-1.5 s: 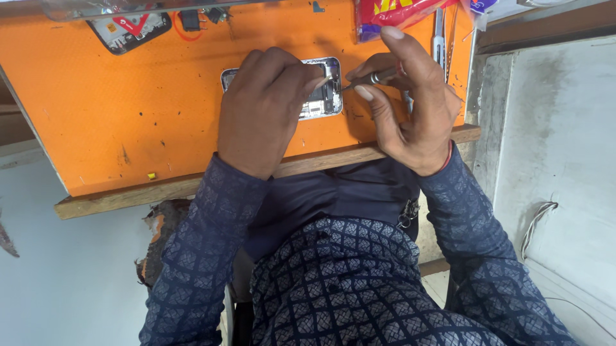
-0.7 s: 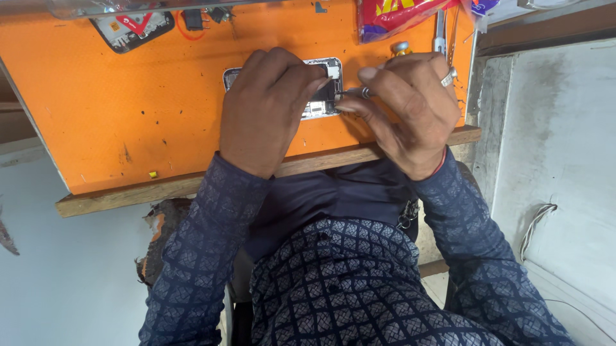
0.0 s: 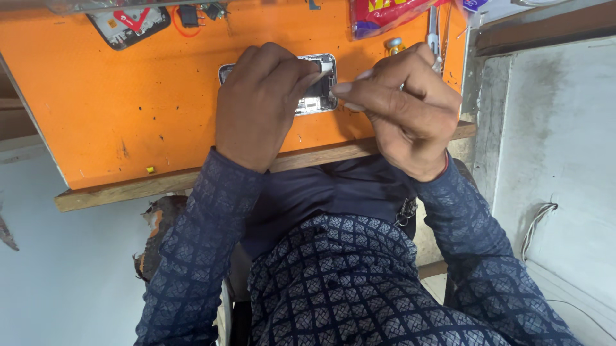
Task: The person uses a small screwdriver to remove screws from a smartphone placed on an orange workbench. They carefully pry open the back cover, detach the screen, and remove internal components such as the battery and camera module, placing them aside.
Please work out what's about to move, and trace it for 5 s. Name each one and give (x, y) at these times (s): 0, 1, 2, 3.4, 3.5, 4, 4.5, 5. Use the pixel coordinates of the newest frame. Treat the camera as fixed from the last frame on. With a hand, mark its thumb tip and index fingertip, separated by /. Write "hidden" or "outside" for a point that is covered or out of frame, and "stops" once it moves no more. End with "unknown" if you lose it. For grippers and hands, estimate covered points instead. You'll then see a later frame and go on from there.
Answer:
precision screwdriver with red cap: (346, 89) (352, 90) (377, 70) (384, 55) (396, 48) (382, 58) (382, 56) (376, 60)
small black phone component: (323, 87) (323, 87) (323, 87) (323, 87) (323, 87) (323, 87) (324, 75) (324, 68)
left hand: (314, 78)/(306, 71) (314, 81)/(309, 72) (323, 91)/(315, 79) (313, 74)/(305, 71) (314, 73)/(306, 70) (319, 74)/(307, 70) (309, 77)/(307, 70) (307, 83)/(310, 72)
right hand: (368, 105)/(345, 87) (360, 86)/(349, 61) (361, 75)/(413, 28) (369, 62)/(414, 16) (376, 53)/(425, 14) (363, 63)/(404, 19) (366, 63)/(404, 22) (360, 67)/(399, 24)

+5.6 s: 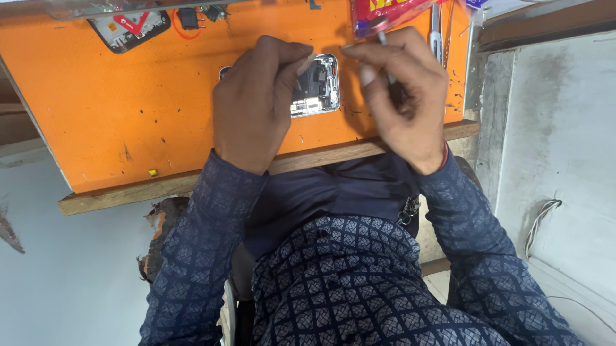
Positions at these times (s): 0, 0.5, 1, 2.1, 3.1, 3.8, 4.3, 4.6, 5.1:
precision screwdriver with red cap: (387, 60) (350, 66) (210, 65) (183, 53) (186, 58) (182, 50) (364, 43) (376, 59) (376, 58)
small black phone component: (306, 60) (259, 44) hidden (125, 70) (129, 74) (103, 70) (108, 71) stops
left hand: (302, 63)/(295, 60) (252, 46)/(247, 52) outside/(26, 63) (105, 61)/(97, 51) (104, 68)/(112, 50) (101, 83)/(83, 64) (100, 88)/(78, 58) (102, 87)/(85, 65) (106, 91)/(84, 61)
right hand: (365, 72)/(350, 51) (324, 113)/(334, 75) (212, 101)/(202, 90) (152, 70)/(141, 52) (149, 71)/(140, 59) (151, 62)/(140, 48) (354, 45)/(353, 5) (365, 67)/(407, 28) (364, 70)/(423, 7)

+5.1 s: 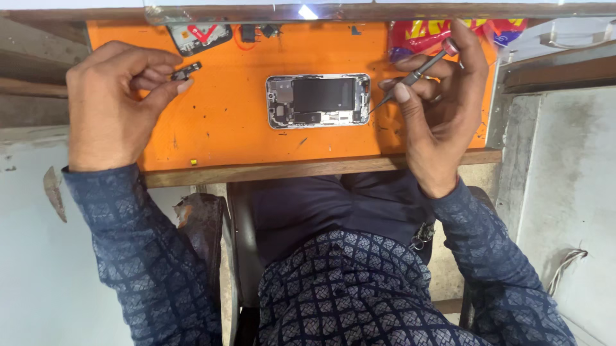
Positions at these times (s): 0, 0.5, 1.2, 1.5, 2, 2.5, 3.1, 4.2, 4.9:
precision screwdriver with red cap: (414, 77) (411, 80) (416, 78) (418, 80) (422, 88) (404, 100) (397, 105) (371, 123) (376, 117)
left hand: (181, 84)/(172, 57) (179, 88)/(170, 64) (197, 93)/(179, 70) (298, 131)/(298, 78) (312, 130)/(317, 68) (309, 131)/(312, 70) stops
right hand: (402, 87)/(459, 37) (399, 89)/(457, 35) (402, 87)/(460, 43) (407, 87)/(460, 49) (409, 96)/(462, 56) (396, 109)/(430, 65) (388, 111)/(415, 72) (381, 126)/(382, 116) (383, 119)/(385, 97)

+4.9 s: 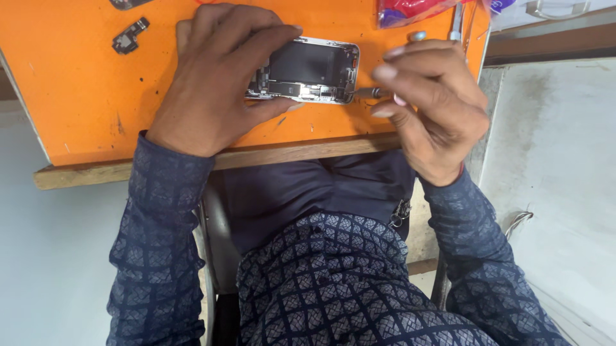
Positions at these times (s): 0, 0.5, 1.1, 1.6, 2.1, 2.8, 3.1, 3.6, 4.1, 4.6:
precision screwdriver with red cap: (373, 93) (374, 90) (383, 80) (398, 75) (404, 74) (394, 81) (370, 95) (364, 92) (389, 79) (372, 93)
left hand: (291, 110)/(294, 32) (334, 115)/(335, 72) (345, 108)/(338, 81) (339, 103)/(333, 91) (328, 64)/(325, 52) (328, 61)/(317, 58) (334, 76)/(326, 72) (332, 79)/(326, 73) (333, 83)/(326, 76) (333, 85)/(328, 75)
right hand: (380, 95)/(386, 69) (389, 89)/(382, 67) (371, 83)/(394, 39) (384, 81)/(432, 32) (392, 77)/(435, 35) (376, 85)/(411, 47) (374, 106)/(384, 91) (398, 98)/(381, 78) (395, 86)/(394, 55) (384, 96)/(384, 75)

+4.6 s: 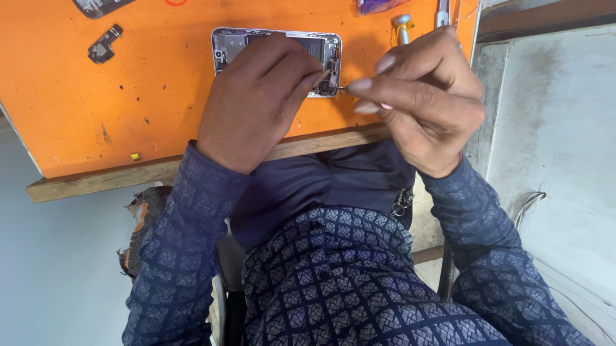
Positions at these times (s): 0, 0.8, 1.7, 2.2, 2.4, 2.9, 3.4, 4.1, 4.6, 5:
precision screwdriver with red cap: (354, 90) (393, 70) (375, 84) (369, 86) (360, 95) hidden hidden (351, 96) (364, 91) (353, 97)
right hand: (368, 92)/(364, 71) (376, 76)/(431, 33) (363, 85)/(394, 45) (350, 88)/(378, 54) (344, 98)/(364, 76) (348, 120)/(351, 99) (379, 108)/(353, 100) (376, 91)/(365, 72) (378, 91)/(370, 61) (371, 102)/(364, 83)

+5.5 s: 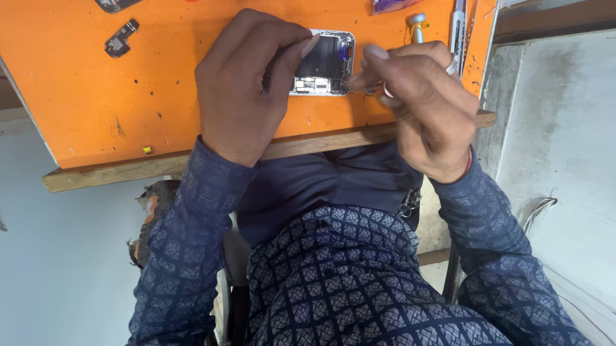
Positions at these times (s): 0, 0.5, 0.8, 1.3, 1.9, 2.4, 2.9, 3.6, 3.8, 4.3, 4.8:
precision screwdriver with red cap: (372, 88) (372, 81) (408, 68) (405, 70) (390, 72) (375, 74) (353, 76) (351, 72) (354, 90) (358, 79) (361, 67)
left hand: (298, 47)/(297, 43) (307, 49)/(303, 48) (319, 69)/(313, 62) (332, 87)/(322, 80) (312, 63)/(308, 62) (312, 61)/(305, 63) (308, 63)/(307, 58) (310, 65)/(306, 62) (312, 65)/(305, 64) (312, 65)/(308, 62) (313, 66)/(312, 58)
right hand: (385, 91)/(372, 66) (364, 85)/(374, 44) (394, 70)/(448, 17) (388, 73)/(447, 35) (378, 71)/(424, 25) (365, 74)/(397, 35) (332, 88)/(351, 49) (364, 88)/(349, 58) (375, 83)/(351, 53) (364, 82)/(340, 64) (355, 70)/(370, 26)

